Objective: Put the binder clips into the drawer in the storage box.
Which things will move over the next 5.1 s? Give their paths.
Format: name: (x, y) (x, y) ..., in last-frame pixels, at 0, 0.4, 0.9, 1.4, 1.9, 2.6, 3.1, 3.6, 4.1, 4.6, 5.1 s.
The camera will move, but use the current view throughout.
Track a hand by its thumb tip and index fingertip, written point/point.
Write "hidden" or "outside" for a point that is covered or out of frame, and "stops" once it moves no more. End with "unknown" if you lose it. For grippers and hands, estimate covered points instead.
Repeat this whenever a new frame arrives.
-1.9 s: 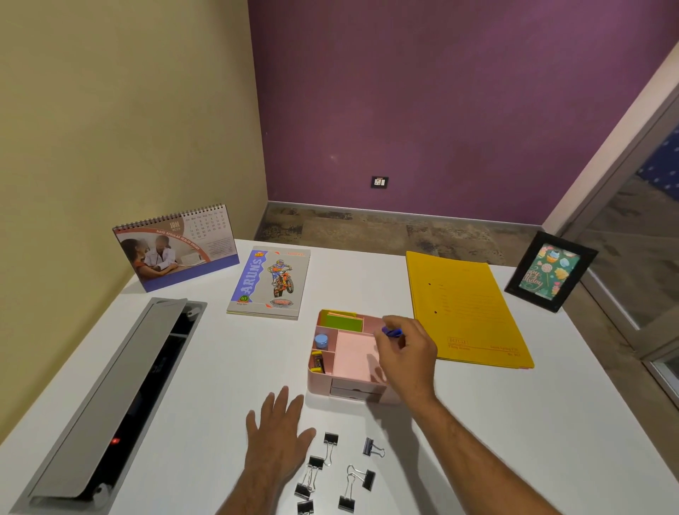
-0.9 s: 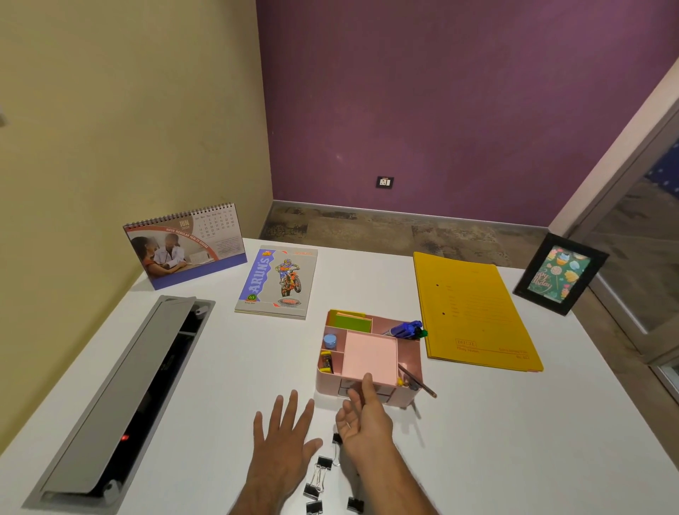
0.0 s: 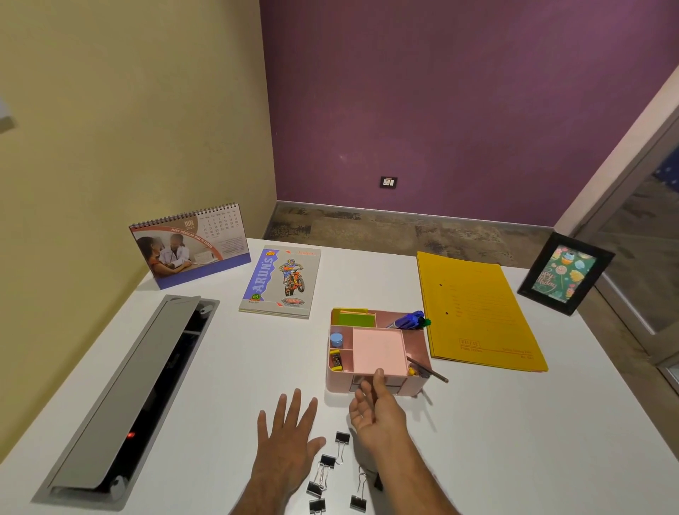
clear plastic drawer: (376, 385) (378, 385) (377, 391) (377, 403) stops
black binder clip: (343, 439) (343, 439) (343, 439) (343, 439) (343, 438) (370, 434) (389, 398) hidden hidden hidden (372, 388)
black binder clip: (328, 462) (328, 462) (328, 462) (328, 462) hidden hidden (319, 457) (323, 433) (359, 399) (378, 396) hidden
black binder clip: (315, 490) (315, 490) (315, 490) (315, 490) (315, 490) (315, 490) (315, 490) (315, 490) (315, 490) (329, 470) (342, 451)
left hand: (316, 425)/(305, 405) (317, 425)/(306, 408) (317, 424)/(307, 410) (325, 427)/(321, 413) (346, 438)/(335, 432) (362, 439)/(368, 433) (328, 464)/(331, 445) (335, 443)/(339, 433) (343, 413)/(344, 420) (331, 487)/(316, 473) (340, 469)/(341, 452)
right hand: (372, 370)/(361, 380) (371, 371)/(361, 378) (373, 385)/(358, 394) (373, 408)/(363, 420) (392, 452)/(393, 446) (373, 443)/(369, 429) (387, 396)/(378, 390) (371, 404)/(367, 397) (369, 407)/(365, 400) (392, 397)/(383, 390) (371, 418)/(369, 407)

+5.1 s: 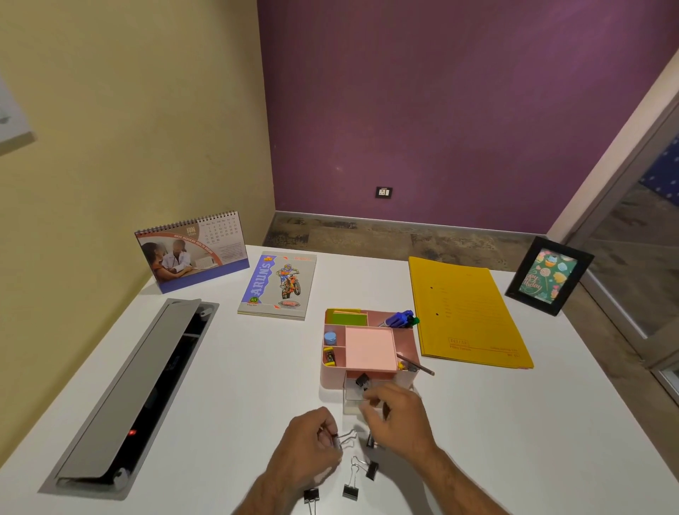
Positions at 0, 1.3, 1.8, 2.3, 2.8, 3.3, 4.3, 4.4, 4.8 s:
black binder clip: (334, 439) (370, 388) (370, 392) (368, 393) hidden hidden hidden hidden hidden
black binder clip: (311, 495) (311, 495) (322, 500) (327, 466) (347, 393) (370, 390) hidden hidden hidden
black binder clip: (371, 470) (371, 470) (371, 470) (371, 470) (371, 470) (371, 470) (367, 461) (368, 436) (366, 404)
left hand: (332, 457)/(333, 441) (328, 478)/(312, 454) (317, 497)/(338, 481) (323, 465)/(332, 462) (352, 406)/(346, 394) (365, 470)/(369, 461) (368, 458)/(369, 446) (377, 444)/(368, 428) (378, 421)/(367, 404)
right hand: (361, 407)/(359, 398) (382, 399)/(374, 394) (388, 410)/(380, 402) (380, 407)/(371, 397) (355, 406)/(351, 389) (374, 397)/(368, 382) (386, 411)/(376, 398) (382, 405)/(373, 396) (370, 413)/(363, 399)

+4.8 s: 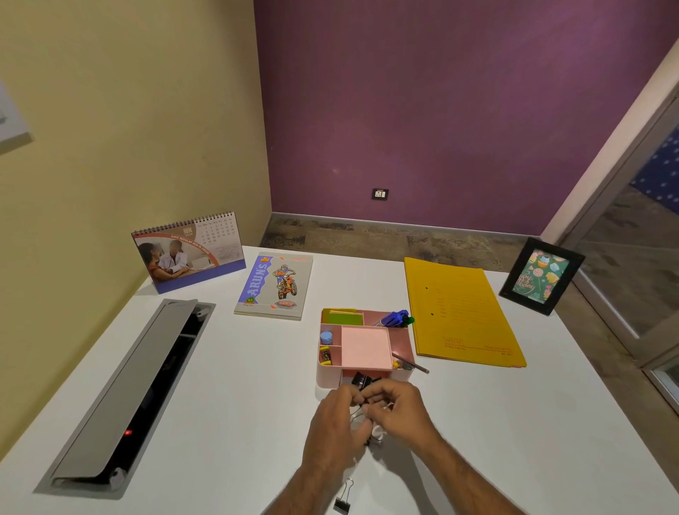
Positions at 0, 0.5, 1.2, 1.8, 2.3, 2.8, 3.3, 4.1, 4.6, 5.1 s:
black binder clip: (361, 401) (370, 389) hidden hidden hidden hidden hidden hidden hidden hidden
black binder clip: (342, 505) (342, 505) (341, 463) (362, 409) (368, 387) hidden hidden hidden hidden hidden
black binder clip: (368, 437) (368, 437) (368, 437) (368, 437) (368, 437) (355, 440) (348, 448) (365, 387) (364, 388) hidden
left hand: (373, 418)/(362, 402) (357, 492)/(345, 466) (331, 471)/(342, 452) (375, 429)/(358, 412) (354, 468)/(377, 437) (351, 454)/(349, 443) (346, 452)/(350, 445) (349, 419)/(330, 388) (331, 453)/(308, 425) (330, 446)/(309, 413)
right hand: (365, 411)/(358, 396) (371, 389)/(365, 382) (372, 394)/(363, 381) (373, 399)/(365, 394) (378, 412)/(369, 395) (374, 404)/(357, 390) (378, 402)/(368, 390) (377, 390)/(370, 385) (371, 391)/(365, 386) (372, 426)/(356, 412)

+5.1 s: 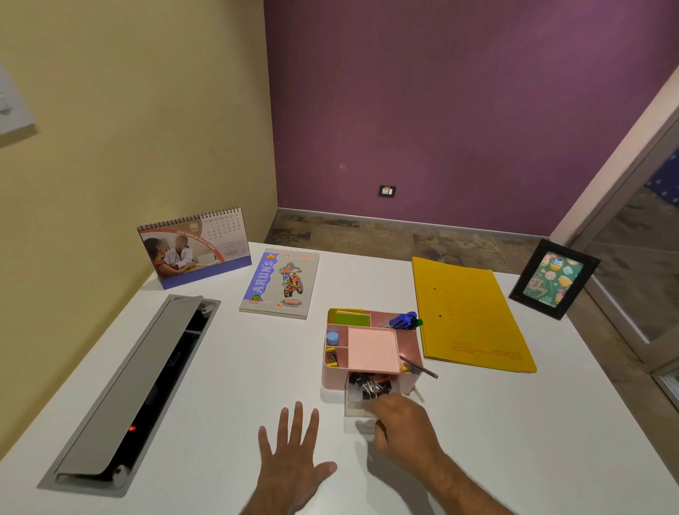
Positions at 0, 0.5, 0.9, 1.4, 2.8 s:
pink storage box: (372, 351) (372, 351) (372, 351) (372, 351) (371, 293)
clear plastic drawer: (372, 397) (371, 386) (369, 380) stops
left hand: (335, 449)/(313, 414) (336, 457)/(312, 408) (336, 459)/(313, 411) (330, 383)/(314, 366) (331, 282)/(333, 277)
right hand: (379, 431)/(362, 416) (368, 408)/(358, 392) (366, 407)/(359, 384) (437, 385)/(436, 377) (416, 298)/(403, 294)

